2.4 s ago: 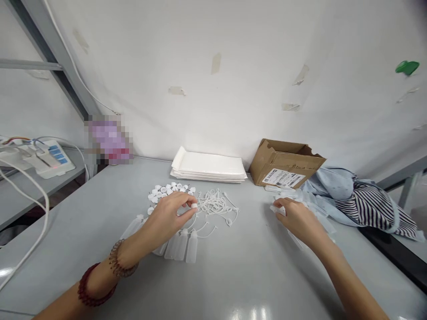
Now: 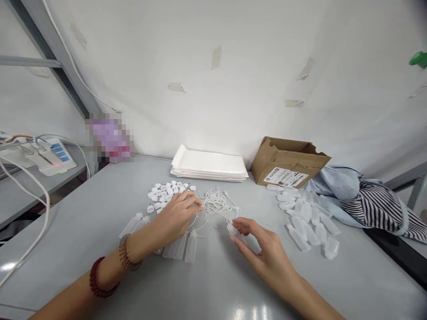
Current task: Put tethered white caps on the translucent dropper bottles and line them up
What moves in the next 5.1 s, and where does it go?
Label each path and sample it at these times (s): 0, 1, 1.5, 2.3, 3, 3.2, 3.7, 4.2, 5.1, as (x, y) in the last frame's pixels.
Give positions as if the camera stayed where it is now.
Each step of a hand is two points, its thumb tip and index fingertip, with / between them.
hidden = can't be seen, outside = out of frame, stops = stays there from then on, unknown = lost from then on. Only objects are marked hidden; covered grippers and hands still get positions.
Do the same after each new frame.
translucent dropper bottle: (236, 235) (230, 242) (230, 243) (228, 248) (225, 252) (225, 251) (231, 247) (228, 248) (223, 254)
small white cap: (230, 228) (224, 235) (223, 236) (220, 241) (217, 245) (217, 244) (227, 231) (226, 230) hidden
white plastic tether with ring: hidden (192, 194) (214, 228) (214, 236) (204, 277) (209, 279) (239, 234) (238, 219) (243, 237)
left hand: (189, 211)/(205, 214) (192, 195)/(190, 191) (214, 235)/(215, 230) (220, 251)/(223, 241) (224, 258)/(218, 249) (225, 257)/(219, 247) (220, 252)/(226, 232) (226, 272)/(230, 227) (215, 259)/(229, 241)
right hand: (235, 238)/(231, 224) (230, 243)/(225, 230) (229, 248)/(225, 233) (228, 254)/(221, 239) (225, 258)/(214, 245) (225, 256)/(214, 242) (229, 238)/(225, 232) (230, 238)/(226, 236) (225, 238)/(222, 244)

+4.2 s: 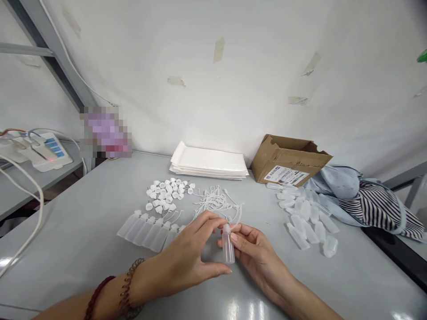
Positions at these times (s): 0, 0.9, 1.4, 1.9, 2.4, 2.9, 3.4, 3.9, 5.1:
translucent dropper bottle: (228, 246) (223, 252) (210, 253) (204, 250) (202, 249) (206, 248) (202, 247) (200, 248) (196, 251)
white plastic tether with ring: (238, 218) (243, 236) (230, 236) (221, 236) (218, 237) (221, 234) (219, 225) (214, 227) (212, 237)
left hand: (226, 271)/(230, 226) (215, 257)/(229, 239) (207, 260)/(217, 248) (200, 258)/(208, 246) (200, 254)/(208, 242) (201, 252)/(213, 241) (199, 255)/(209, 240) (199, 258)/(204, 243) (197, 269)/(205, 240)
right hand: (230, 236)/(226, 235) (225, 236)/(222, 242) (219, 240)/(219, 246) (218, 236)/(221, 248) (216, 236)/(222, 250) (221, 235)/(226, 249) (207, 266)/(207, 237) (207, 260)/(204, 239) (223, 240)/(218, 234)

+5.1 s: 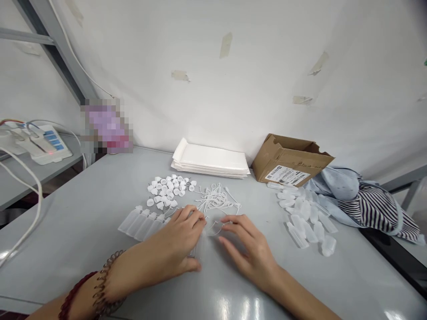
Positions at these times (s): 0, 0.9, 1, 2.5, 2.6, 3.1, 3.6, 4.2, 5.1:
translucent dropper bottle: (197, 248) (207, 247) stops
translucent dropper bottle: hidden hidden hidden (288, 220) (286, 217) (258, 221) (251, 230) (237, 250) (237, 249)
white plastic tether with ring: hidden hidden hidden (207, 180) (212, 180) (241, 209) (233, 212) (217, 229) (209, 227)
left hand: (198, 266)/(206, 238) (185, 212)/(202, 208) (187, 211)/(202, 207) (194, 198)/(204, 185) (196, 200)/(205, 184) (211, 218)/(229, 211) (214, 221)/(229, 216) (224, 235)/(230, 221) (222, 232)/(220, 238)
right hand: (225, 238)/(220, 232) (303, 202)/(293, 197) (306, 204)/(297, 199) (286, 223)/(284, 224) (276, 214)/(276, 212) (257, 226)/(253, 218) (253, 237)/(247, 225) (236, 251)/(232, 242) (232, 255)/(228, 245)

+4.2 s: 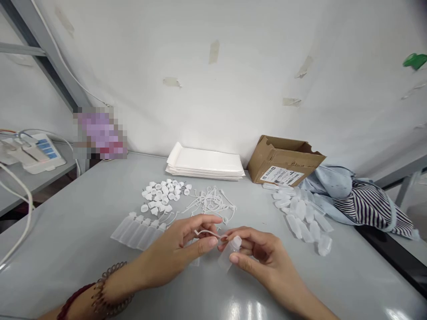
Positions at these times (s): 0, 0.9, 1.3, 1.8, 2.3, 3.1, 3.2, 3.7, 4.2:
white plastic tether with ring: (209, 233) (201, 231) (203, 235) (202, 236) (202, 237) (213, 251) (210, 251) (220, 220) (226, 225)
left hand: (217, 239)/(223, 224) (214, 235)/(212, 242) (220, 240)/(217, 249) (220, 241)/(218, 248) (219, 244)/(217, 251) (216, 264)/(217, 255) (213, 269)/(217, 254) (222, 274)/(224, 223) (212, 264)/(226, 246)
right hand: (228, 254)/(224, 245) (225, 259)/(220, 249) (222, 259)/(217, 245) (221, 262)/(221, 232) (224, 260)/(219, 241) (223, 257)/(220, 244) (223, 252)/(222, 243) (229, 236)/(220, 235) (220, 250)/(212, 248)

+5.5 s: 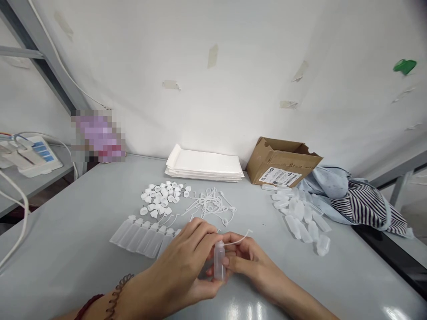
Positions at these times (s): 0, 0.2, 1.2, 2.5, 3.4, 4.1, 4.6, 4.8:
translucent dropper bottle: (220, 261) (217, 260) (210, 252) (204, 251) stops
white plastic tether with ring: (238, 240) (236, 240) (224, 236) (217, 241) (215, 238) (213, 233) (215, 234) (216, 235)
left hand: (212, 264)/(227, 250) (210, 263)/(226, 249) (205, 262)/(215, 243) (202, 265)/(211, 242) (205, 265)/(210, 243) (204, 263)/(212, 243) (203, 266)/(210, 245) (204, 268)/(209, 247)
right hand: (220, 260)/(212, 248) (219, 257)/(213, 247) (228, 228)/(232, 229) (227, 241)/(221, 245) (225, 240)/(216, 243) (221, 245)/(205, 241) (222, 248)/(205, 242) (221, 250)/(205, 245)

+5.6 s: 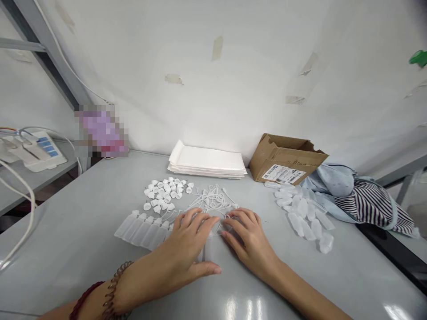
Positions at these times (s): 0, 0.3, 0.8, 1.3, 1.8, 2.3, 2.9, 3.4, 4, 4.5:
translucent dropper bottle: (272, 184) (272, 184) (272, 184) (272, 184) (272, 184) (270, 183) (270, 184) (265, 191) (237, 226) (237, 228)
white plastic tether with ring: hidden hidden hidden hidden (221, 231) (217, 226) (217, 225) (219, 226) (215, 221) (216, 220)
left hand: (218, 268)/(221, 222) (218, 252)/(219, 220) (214, 240)/(222, 228) (210, 232)/(224, 224) (211, 228)/(221, 232) (206, 221)/(217, 225) (207, 223)/(217, 226) (209, 223)/(219, 226) (208, 221)/(217, 228) (209, 223)/(216, 230)
right hand: (226, 230)/(221, 224) (228, 232)/(225, 218) (233, 231)/(227, 213) (230, 252)/(220, 230) (244, 225)/(237, 217) (277, 194)/(265, 184) (280, 194)/(267, 186) (272, 194)/(260, 192) (239, 238)/(240, 227) (238, 240)/(239, 230)

